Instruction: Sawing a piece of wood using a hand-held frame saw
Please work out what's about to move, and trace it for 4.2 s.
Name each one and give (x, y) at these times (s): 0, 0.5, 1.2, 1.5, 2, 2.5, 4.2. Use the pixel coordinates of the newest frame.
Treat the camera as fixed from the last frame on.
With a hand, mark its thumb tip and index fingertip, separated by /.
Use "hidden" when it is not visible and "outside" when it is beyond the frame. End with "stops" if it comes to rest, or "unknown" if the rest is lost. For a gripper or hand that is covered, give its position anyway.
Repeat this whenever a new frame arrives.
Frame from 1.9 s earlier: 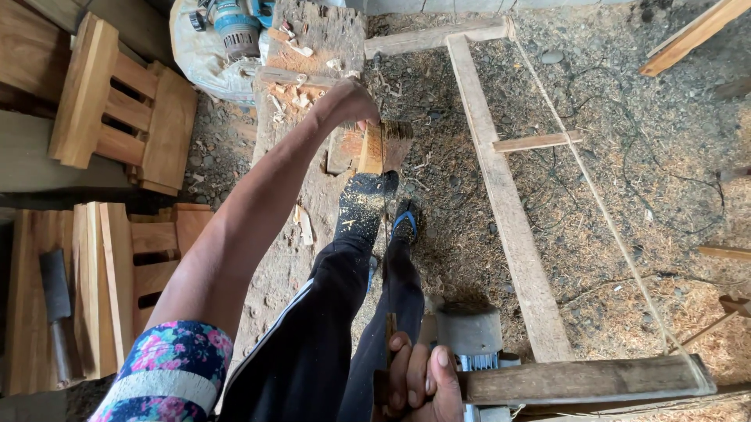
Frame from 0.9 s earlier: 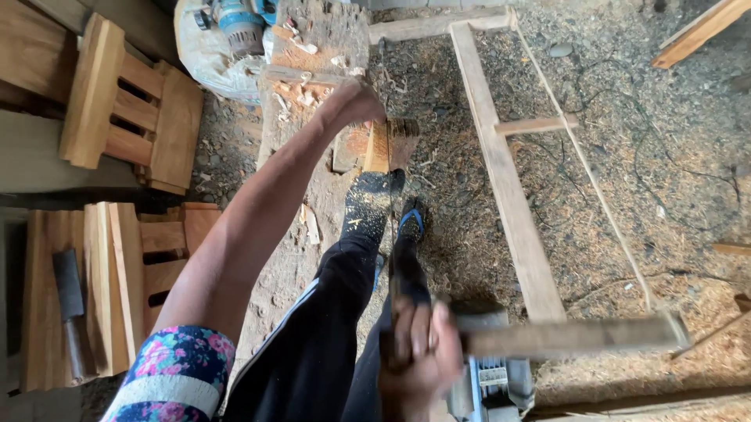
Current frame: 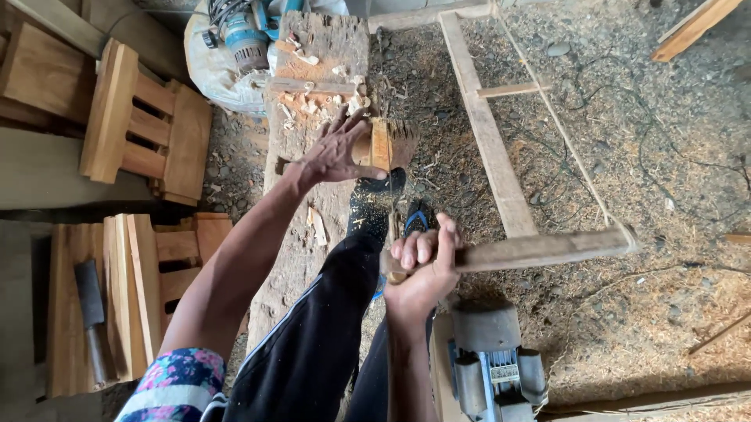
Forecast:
wooden frame saw: (486, 127) (518, 217) (510, 219) (497, 181) (516, 241) (495, 171) (504, 203)
left hand: (395, 181)/(374, 133) (383, 180)/(378, 120) (376, 174)/(370, 117) (379, 178)/(369, 124) (379, 177)/(371, 118) stops
right hand: (454, 231)/(445, 216) (461, 377)/(454, 361) (452, 379)/(444, 389) (436, 290)/(432, 293) outside (437, 285)/(433, 284) (461, 349)/(438, 378)

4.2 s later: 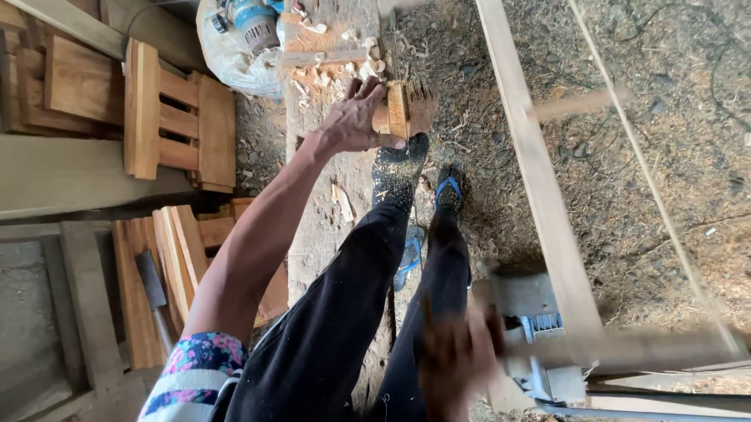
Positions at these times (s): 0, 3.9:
wooden frame saw: (540, 158) (526, 110)
right hand: (498, 316)/(475, 345) (456, 188)/(457, 187)

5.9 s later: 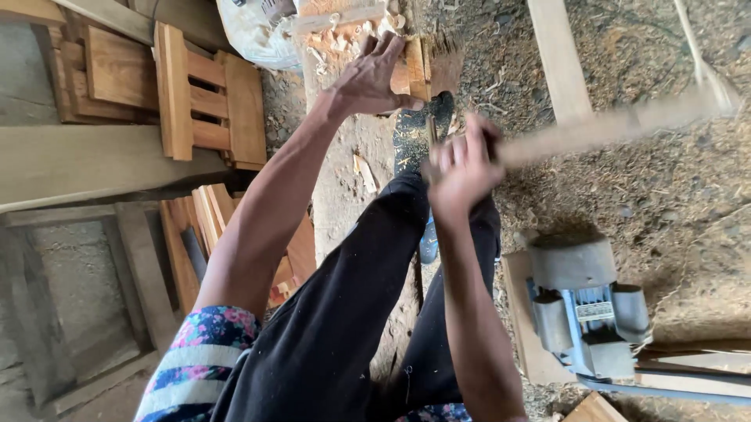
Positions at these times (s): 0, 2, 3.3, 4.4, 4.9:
wooden frame saw: (556, 53) (559, 97) (561, 118) (640, 156) (563, 222)
small notched wood block: (422, 67) (423, 68) (425, 80) (439, 62) (424, 62)
left hand: (425, 107)/(404, 32) (427, 109)/(409, 32) (428, 110)/(404, 45) (414, 54)/(411, 59) (395, 74)/(424, 43)
right hand: (468, 120)/(472, 122) (483, 190)/(476, 189) (475, 176)/(469, 178) (543, 316)/(543, 322) (568, 327)/(564, 318)

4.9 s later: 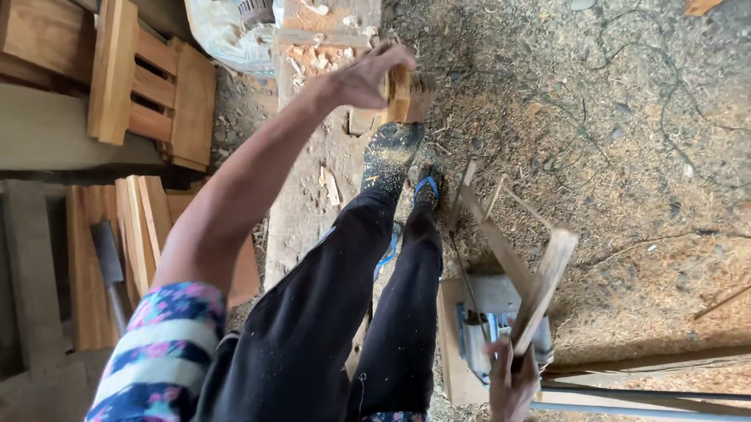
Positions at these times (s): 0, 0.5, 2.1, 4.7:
wooden frame saw: (502, 249) (504, 248) (511, 102) (521, 202)
left hand: (375, 99)/(404, 78) (416, 131)/(392, 55) (400, 141)/(376, 69) (402, 141)/(382, 61)
right hand: (504, 340)/(499, 333) (483, 326)/(482, 366) (442, 212)/(435, 250) (392, 308)/(404, 297)

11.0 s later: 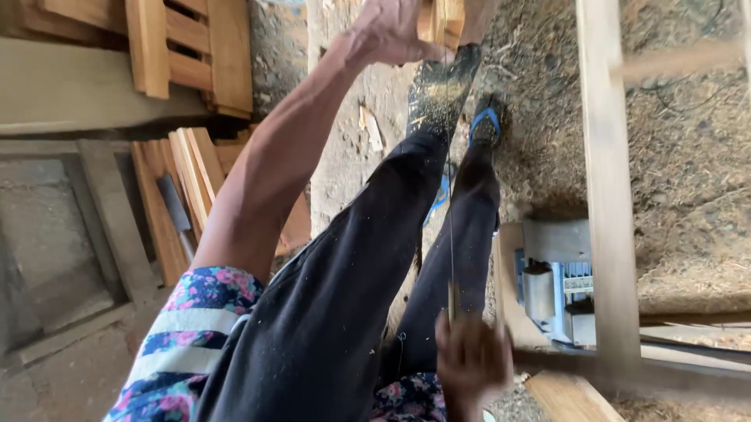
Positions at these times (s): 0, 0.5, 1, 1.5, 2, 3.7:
wooden frame saw: (606, 158) (598, 75) (587, 36) outside outside outside
right hand: (497, 316)/(481, 351) (495, 169)/(476, 211) (483, 134)/(473, 170) (625, 309)/(599, 345) (579, 391)/outside (511, 106)/(500, 145)

